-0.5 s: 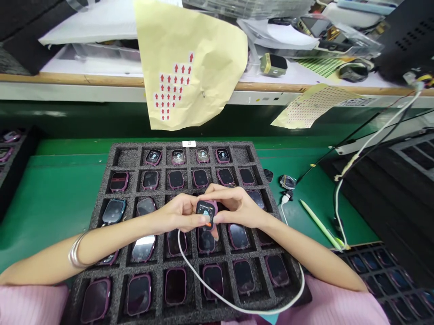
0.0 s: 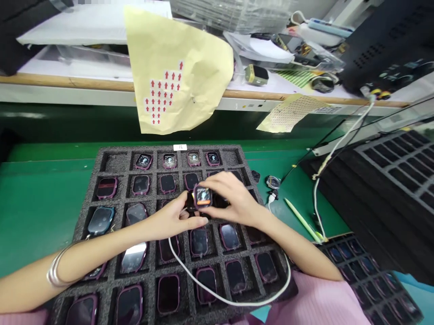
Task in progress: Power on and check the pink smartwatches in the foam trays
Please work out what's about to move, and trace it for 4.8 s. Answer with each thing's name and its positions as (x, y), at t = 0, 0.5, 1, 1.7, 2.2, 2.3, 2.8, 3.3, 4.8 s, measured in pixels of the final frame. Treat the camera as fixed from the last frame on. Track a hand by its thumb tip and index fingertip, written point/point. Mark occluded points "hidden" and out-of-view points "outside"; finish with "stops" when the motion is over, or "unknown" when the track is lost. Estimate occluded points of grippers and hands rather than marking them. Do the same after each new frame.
black charging dock with white cable: (191, 200) (197, 204) (198, 205) (189, 208) hidden hidden hidden (196, 203) hidden
pink smartwatch: (203, 196) (235, 158) stops
pink smartwatch: (235, 175) (235, 175) (241, 179) (199, 204) (194, 206) (194, 207) (195, 207) (240, 180) (235, 179)
pink smartwatch: (217, 179) (217, 179) (217, 179) (217, 179) (217, 179) (217, 179) (217, 179) (217, 179) (195, 204)
left hand: (206, 218)/(205, 197) (206, 219)/(207, 203) (206, 220)/(207, 205) (206, 225)/(205, 203) (202, 209)/(201, 204) (203, 210)/(203, 202) (203, 212)/(204, 203) (204, 221)/(205, 203) (201, 209)/(201, 205)
right hand: (207, 202)/(203, 183) (234, 165)/(231, 151) (241, 185)/(234, 174) (199, 216)/(193, 198) (194, 214)/(191, 196) (193, 216)/(191, 196) (193, 218)/(193, 199) (239, 187)/(237, 171) (190, 220)/(188, 195)

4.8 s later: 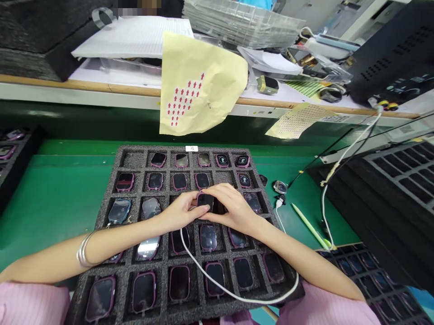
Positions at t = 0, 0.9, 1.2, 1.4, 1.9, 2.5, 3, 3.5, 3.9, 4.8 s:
pink smartwatch: (205, 202) (209, 209) (211, 219) (210, 218) (211, 212) (209, 202) stops
left hand: (213, 205)/(211, 203) (213, 213)/(210, 217) (213, 230)/(209, 229) (212, 229)/(207, 228) (216, 218)/(212, 220) (215, 210)/(213, 205) (213, 213)/(211, 207) (213, 214)/(213, 204) (215, 214)/(215, 210) (212, 211)/(210, 203)
right hand: (201, 216)/(201, 192) (214, 217)/(205, 197) (219, 229)/(208, 212) (218, 229)/(207, 212) (218, 219)/(208, 201) (207, 214)/(203, 190) (203, 213)/(202, 196) (203, 215)/(203, 197) (210, 216)/(204, 194) (206, 211)/(202, 192)

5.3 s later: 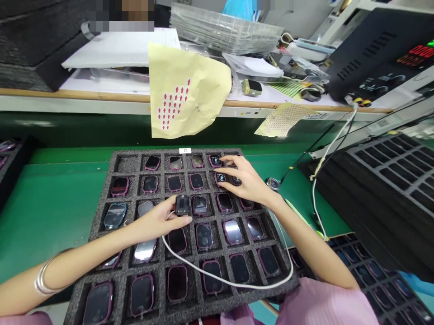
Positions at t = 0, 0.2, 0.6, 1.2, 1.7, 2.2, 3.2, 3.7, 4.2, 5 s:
black charging dock with white cable: (182, 205) (182, 201) (181, 203) hidden hidden hidden (173, 199) (160, 208) hidden hidden
pink smartwatch: (197, 181) (197, 181) (200, 182) (176, 204) (177, 207) (178, 207) (198, 169) (198, 173) stops
pink smartwatch: (174, 183) (174, 183) (174, 183) (174, 183) (174, 183) (174, 183) (174, 183) (170, 185) (165, 218) (157, 208)
left hand: (194, 215)/(194, 204) (192, 211)/(189, 204) (192, 219)/(189, 207) (184, 205)/(183, 205) (186, 207)/(184, 206) (186, 208)/(184, 207) (183, 210)/(184, 201) (168, 217)/(169, 215) unknown
right hand: (218, 183)/(212, 172) (203, 187)/(198, 175) (198, 197)/(195, 181) (181, 212)/(173, 195) (179, 217)/(174, 198) (178, 216)/(174, 199) (194, 182)/(193, 167) (171, 194)/(171, 182) (163, 226)/(162, 205) (151, 222)/(152, 199)

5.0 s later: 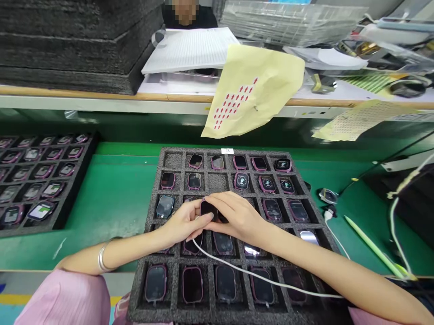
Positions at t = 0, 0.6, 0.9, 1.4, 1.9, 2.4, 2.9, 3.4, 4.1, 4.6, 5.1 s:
black charging dock with white cable: hidden hidden hidden hidden (196, 202) (187, 205) (184, 199) hidden hidden hidden hidden
pink smartwatch: (209, 210) (208, 213) (209, 212) (209, 213) (221, 177) (219, 178) stops
pink smartwatch: (195, 181) (195, 181) (195, 181) (195, 181) (195, 181) (194, 185) (192, 201) (186, 204) (187, 207) stops
left hand: (216, 213)/(215, 213) (215, 214)/(217, 207) (214, 214)/(217, 207) (215, 215)/(217, 208) (209, 211)/(205, 206) (199, 217)/(197, 208) (198, 206)/(197, 200) (194, 205)/(196, 203) (194, 210)/(196, 206) (195, 210)/(196, 207) (195, 212)/(197, 209)
right hand: (205, 223)/(204, 200) (208, 221)/(205, 200) (207, 222)/(206, 201) (207, 222)/(206, 203) (219, 188)/(218, 171) (194, 193)/(196, 178) (197, 210)/(187, 197) (193, 213)/(184, 195) (192, 215)/(186, 198) stops

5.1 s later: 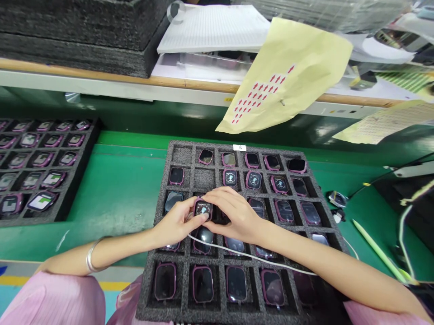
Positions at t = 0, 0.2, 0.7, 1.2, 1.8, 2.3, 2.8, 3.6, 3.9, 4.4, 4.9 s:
black charging dock with white cable: hidden hidden (185, 209) (179, 212) hidden hidden hidden (183, 242) (176, 232) hidden hidden
pink smartwatch: (203, 210) (204, 211) (206, 179) stops
pink smartwatch: (176, 176) (176, 176) (176, 176) (176, 174) (179, 214) (180, 214) (182, 214) (176, 174) stops
blue smartwatch: (173, 200) (173, 200) (173, 200) (173, 200) (173, 200) (173, 200) (173, 200) (169, 202) (172, 196) (180, 234) (181, 240)
left hand: (209, 214)/(209, 210) (209, 215)/(209, 210) (195, 224)/(196, 212) (190, 229)/(187, 217) (185, 218)/(185, 214) (186, 219)/(185, 212) (187, 220)/(186, 214) (190, 266)/(193, 244) (186, 255)/(186, 235) (189, 243)/(191, 228) (186, 244)/(191, 233)
right hand: (205, 218)/(201, 201) (206, 219)/(201, 202) (205, 184)/(202, 172) (180, 183)/(179, 169) (181, 223)/(174, 210) (182, 225)/(173, 207) (183, 226)/(173, 207) (171, 211)/(175, 198) (174, 209)/(173, 194) (183, 245)/(173, 227) (185, 249)/(175, 228)

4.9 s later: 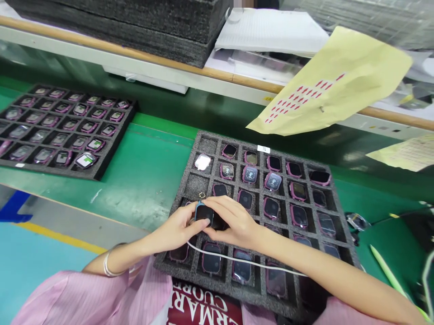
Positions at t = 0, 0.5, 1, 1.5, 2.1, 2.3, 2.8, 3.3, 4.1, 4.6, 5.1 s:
black charging dock with white cable: hidden hidden hidden (210, 226) (221, 220) (218, 216) hidden hidden (217, 222) (236, 218) (231, 222)
blue smartwatch: (204, 215) (205, 215) (205, 216) (215, 188) (197, 189) stops
pink smartwatch: (220, 190) (220, 190) (220, 190) (221, 192) (221, 193) (233, 196) (217, 221) (217, 223) (227, 192) (225, 195) (225, 195)
pink smartwatch: (245, 199) (245, 199) (245, 199) (245, 199) (245, 199) (245, 199) (245, 199) (245, 199) (246, 200) (247, 202) (240, 221)
left hand: (209, 219)/(213, 213) (209, 219)/(213, 212) (209, 221)/(211, 217) (218, 256)/(215, 230) (231, 238)/(230, 223) (230, 240)/(228, 221) (224, 227)/(224, 219) (226, 230)/(227, 217) (231, 241)/(227, 218) (249, 237)/(244, 224) (257, 238)/(246, 220)
right hand: (207, 224)/(203, 203) (204, 228)/(203, 205) (205, 227)/(204, 205) (206, 203)/(208, 183) (228, 201)/(222, 186) (230, 211)/(227, 191) (218, 229)/(216, 212) (217, 233)/(217, 216) (223, 206)/(227, 188) (246, 210)/(247, 197) (241, 231)/(238, 213)

